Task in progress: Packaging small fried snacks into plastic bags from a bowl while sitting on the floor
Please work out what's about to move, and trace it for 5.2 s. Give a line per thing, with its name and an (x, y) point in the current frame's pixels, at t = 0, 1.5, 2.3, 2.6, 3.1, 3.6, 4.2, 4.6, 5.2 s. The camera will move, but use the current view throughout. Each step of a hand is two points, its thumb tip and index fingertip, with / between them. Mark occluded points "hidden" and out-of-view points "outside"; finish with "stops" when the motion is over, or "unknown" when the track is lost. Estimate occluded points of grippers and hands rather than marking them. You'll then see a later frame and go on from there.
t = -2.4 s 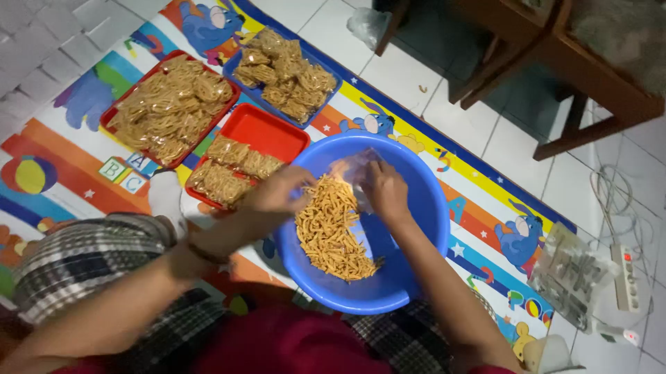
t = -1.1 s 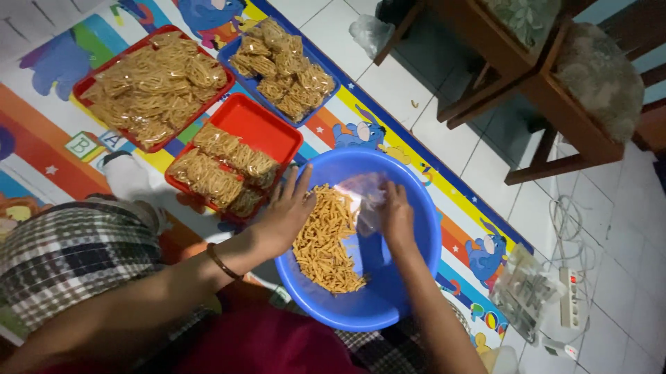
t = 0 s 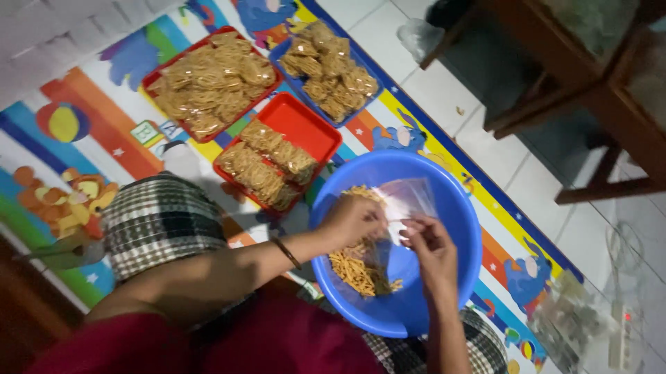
small clear plastic bag: (383, 239) (384, 227) (385, 210) (383, 210) (381, 204) (385, 207) (385, 212) (386, 213) (382, 234)
left hand: (380, 230)/(385, 228) (371, 215)/(368, 214) (387, 200)/(385, 204) (386, 203)/(382, 205) (379, 197)/(380, 205) (368, 212)/(382, 212) (372, 211)/(378, 213) (373, 213)/(380, 216) (368, 220)/(383, 226)
right hand: (409, 229)/(412, 217) (398, 249)/(396, 242) (372, 267)/(374, 258) (361, 265)/(367, 260) (462, 289)/(464, 289) (539, 337)/(543, 339) (363, 287)/(382, 254) (365, 283)/(376, 255) (381, 280)/(380, 264)

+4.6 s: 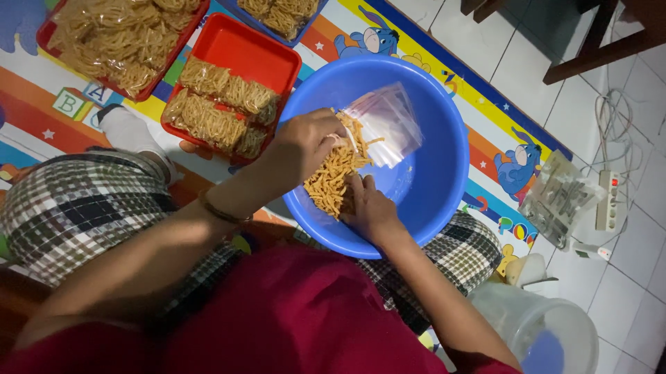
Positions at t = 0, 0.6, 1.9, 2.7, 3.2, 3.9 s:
small clear plastic bag: (348, 137) (348, 162) (355, 185) (351, 182) (354, 179) (356, 175)
handful of fried snack sticks: (349, 201) (359, 196) (364, 182) (347, 180) (351, 177) (348, 171)
left hand: (333, 140)/(341, 142) (330, 149)/(348, 153) (357, 181)/(366, 158) (355, 181)/(364, 157) (354, 180)/(362, 159) (350, 176)/(364, 161)
right hand: (342, 215)/(350, 184) (356, 211)/(354, 194) (370, 187)/(366, 166) (362, 172)/(357, 169) (379, 166)/(377, 167) (369, 173)/(380, 171)

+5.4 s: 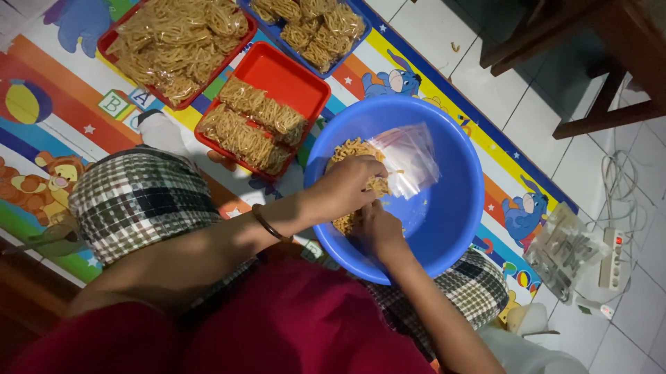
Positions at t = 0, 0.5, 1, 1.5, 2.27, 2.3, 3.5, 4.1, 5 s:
small clear plastic bag: (376, 184) (378, 192) (378, 196) (378, 199) (376, 197) (375, 197) (384, 201) (380, 201) (401, 177)
handful of fried snack sticks: hidden (409, 212) (397, 194) (381, 197) (376, 193) (376, 193) (376, 198) (373, 199) (394, 174)
left hand: (373, 191)/(386, 175) (373, 191)/(388, 179) (378, 204)/(387, 186) (376, 204)/(390, 188) (376, 197)/(391, 185) (375, 197)/(390, 185) (375, 207)/(386, 187) (372, 199)/(383, 190) (380, 188)/(382, 161)
right hand: (356, 226)/(367, 206) (394, 231)/(399, 211) (388, 211)/(400, 181) (396, 209)/(384, 202) (386, 201)/(382, 201) (384, 200)/(382, 200) (403, 201)/(399, 197) (389, 206)/(394, 205) (428, 200)/(432, 194)

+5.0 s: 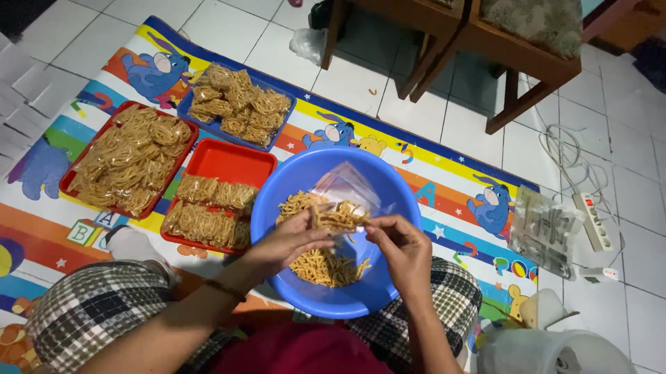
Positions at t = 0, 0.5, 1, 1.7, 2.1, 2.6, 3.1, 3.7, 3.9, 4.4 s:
small clear plastic bag: (341, 218) (337, 220) (342, 220) (336, 222) (335, 230) (338, 224) (339, 223) (332, 232) (329, 235) (327, 235)
handful of fried snack sticks: (338, 217) (333, 220) (336, 219) (335, 221) (333, 230) (334, 226) (332, 226) (329, 233) stops
left hand: (325, 233)/(329, 209) (315, 215)/(329, 206) (317, 230)/(327, 211) (324, 231)/(337, 219) (320, 215)/(341, 208) (326, 246)/(335, 210) (319, 233)/(336, 204) (313, 217)/(339, 212) (316, 217)/(342, 214) (315, 213)/(343, 217)
right hand: (368, 231)/(369, 224) (374, 226)/(375, 218) (375, 248)/(387, 220) (356, 235)/(364, 218) (363, 245)/(358, 222) (379, 220)/(380, 216) (378, 223)/(378, 212) (357, 235)/(356, 222) (355, 241)/(356, 234) (353, 236)/(349, 234)

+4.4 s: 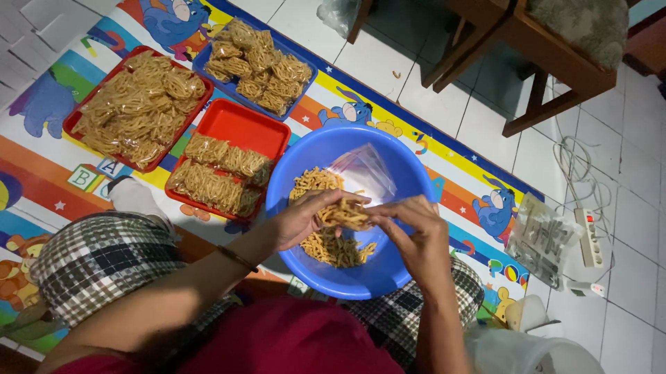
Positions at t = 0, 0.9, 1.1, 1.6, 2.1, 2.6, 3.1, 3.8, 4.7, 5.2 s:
small clear plastic bag: (347, 214) (334, 171) (330, 168) (297, 148) (300, 149) (308, 150) (327, 160) (344, 178) (347, 189) (341, 179)
handful of fried snack sticks: (344, 214) (328, 174) (322, 170) (291, 153) (295, 154) (300, 155) (321, 162) (335, 180) (342, 188) (333, 179)
single fried snack stick: hidden hidden hidden hidden hidden hidden hidden (383, 205) (363, 184) hidden
left hand: (336, 190)/(362, 198) (320, 157)/(333, 154) (312, 150)/(327, 148) (281, 132)/(288, 141) (285, 134)/(294, 142) (290, 135)/(303, 141) (321, 166)/(320, 153) (328, 171)/(341, 159) (344, 206)/(348, 178) (337, 195)/(340, 166)
right hand: (375, 218)/(372, 215) (358, 211)/(354, 200) (323, 213)/(339, 187) (298, 210)/(309, 168) (296, 228)/(311, 174) (329, 233)/(322, 213) (371, 213)/(367, 211) (404, 209)/(396, 202) (371, 187)/(389, 172) (354, 211)/(352, 212)

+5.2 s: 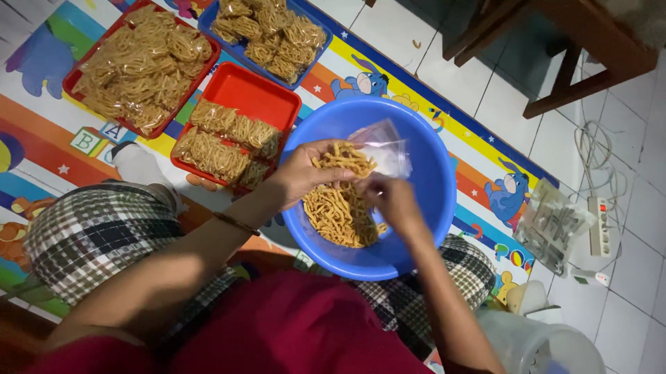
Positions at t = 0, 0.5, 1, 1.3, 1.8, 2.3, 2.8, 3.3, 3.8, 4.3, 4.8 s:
small clear plastic bag: (354, 161) (353, 165) (354, 168) (359, 178) (360, 177) (349, 168) (346, 157) (353, 165) (357, 171) (343, 147) (348, 151)
handful of fried snack sticks: (346, 161) (345, 165) (346, 168) (351, 178) (349, 175) (340, 168) (337, 158) (345, 164) (350, 172) (333, 148) (337, 152)
long fried snack stick: hidden (347, 189) (421, 178) (391, 180) (369, 176) (338, 165) (328, 155) hidden hidden hidden hidden
single fried snack stick: hidden hidden hidden hidden hidden hidden hidden (435, 164) (370, 164) hidden hidden
left hand: (348, 178)/(353, 146) (349, 180)/(354, 154) (350, 184)/(354, 155) (355, 194)/(363, 163) (355, 193)/(362, 165) (346, 177)/(351, 154) (341, 168)/(342, 146) (349, 182)/(355, 148) (357, 183)/(365, 154) (333, 161)/(345, 129) (345, 173)/(350, 138)
right hand: (363, 193)/(361, 194) (349, 206)/(350, 197) (443, 189)/(448, 180) (410, 185)/(412, 176) (389, 184)/(391, 176) (400, 160)/(393, 156) (368, 185)/(376, 185) (442, 171)/(453, 169) (380, 172)/(386, 168) (381, 166)/(382, 160) (386, 176)/(396, 171)

